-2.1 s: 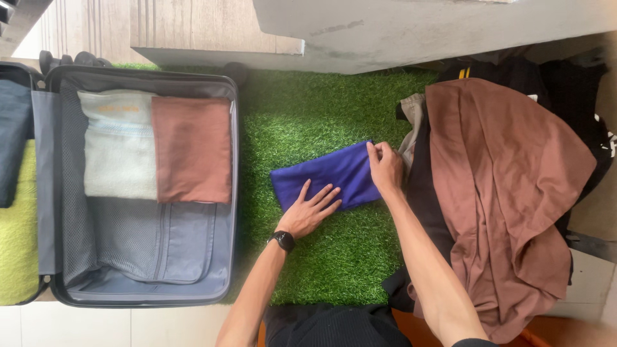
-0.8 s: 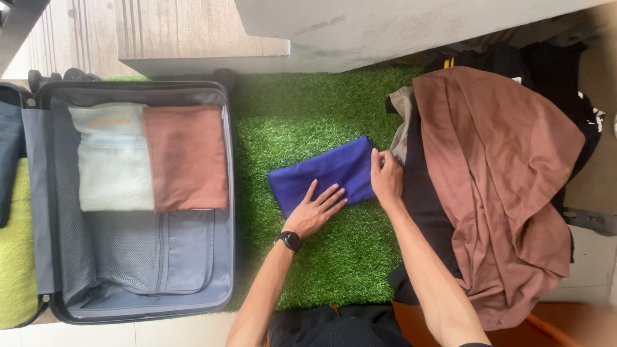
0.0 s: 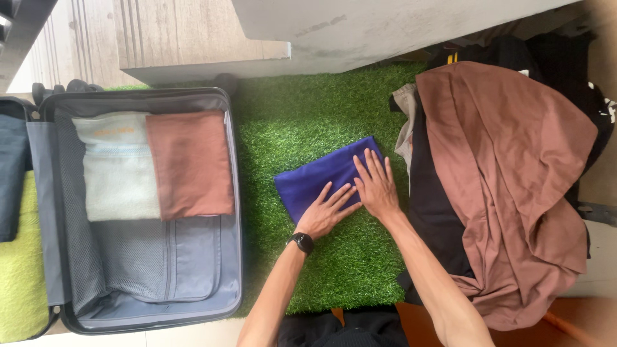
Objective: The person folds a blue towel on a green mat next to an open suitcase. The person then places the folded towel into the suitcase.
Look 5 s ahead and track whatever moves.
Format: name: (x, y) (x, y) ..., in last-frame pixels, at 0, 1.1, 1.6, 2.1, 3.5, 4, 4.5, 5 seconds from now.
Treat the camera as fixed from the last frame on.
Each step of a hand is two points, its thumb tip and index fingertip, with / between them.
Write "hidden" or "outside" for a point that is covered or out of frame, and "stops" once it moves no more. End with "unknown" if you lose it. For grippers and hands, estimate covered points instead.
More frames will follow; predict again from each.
folded blue towel: (333, 179) (331, 179) (332, 180) (332, 181) (170, 252) (190, 185) (192, 176) (190, 174)
left hand: (333, 213)/(361, 201) (333, 218)/(333, 186) (322, 215)/(340, 198) (301, 207)/(277, 198) (83, 228)/(119, 221) (152, 160)/(143, 149) (156, 128)/(155, 131) (154, 121)/(159, 128)
right hand: (355, 178)/(357, 155) (345, 196)/(344, 174) (359, 205)/(357, 198) (341, 179)/(331, 162) (196, 187)/(195, 180) (217, 138)/(216, 133) (221, 122)/(212, 114) (205, 115)/(209, 106)

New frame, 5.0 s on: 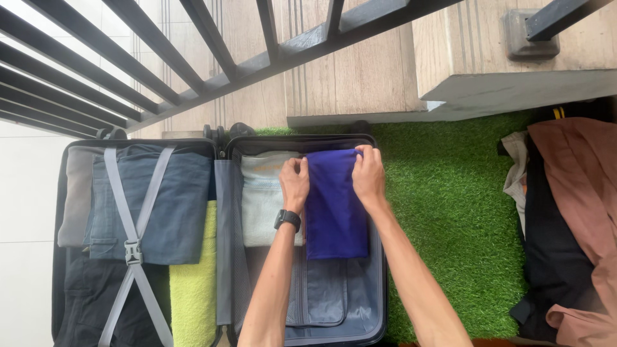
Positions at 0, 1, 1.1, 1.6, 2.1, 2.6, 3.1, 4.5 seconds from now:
left hand: (305, 157)/(302, 163) (325, 172)/(323, 150) (324, 170)/(323, 150) (327, 168)/(322, 150) (328, 171)/(321, 151) (336, 203)/(326, 166) (322, 236)/(337, 215) (316, 214)/(307, 189)
right hand: (358, 154)/(359, 146) (329, 176)/(344, 145) (328, 176)/(344, 146) (330, 173)/(343, 148) (337, 169)/(341, 158) (339, 178)/(338, 153) (350, 232)/(339, 204) (315, 186)/(321, 158)

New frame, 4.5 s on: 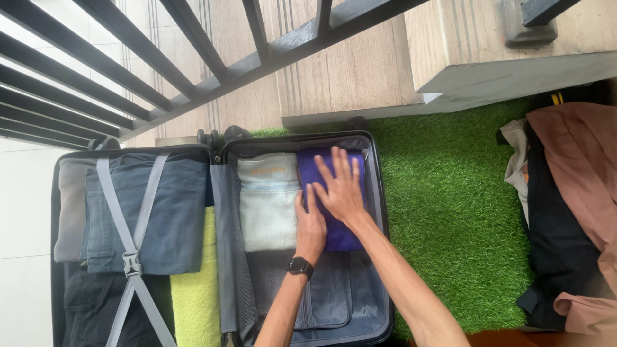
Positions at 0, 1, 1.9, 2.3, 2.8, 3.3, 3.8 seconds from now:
left hand: (317, 212)/(306, 188) (336, 232)/(337, 211) (333, 240)/(331, 227) (335, 250)/(337, 198) (319, 218)/(326, 156) (320, 217)/(330, 162) (308, 230)/(330, 206)
right hand: (314, 184)/(319, 156) (340, 221)/(341, 199) (347, 219)/(348, 192) (353, 234)/(354, 170) (361, 221)/(357, 156) (360, 218)/(356, 158) (363, 231)/(351, 205)

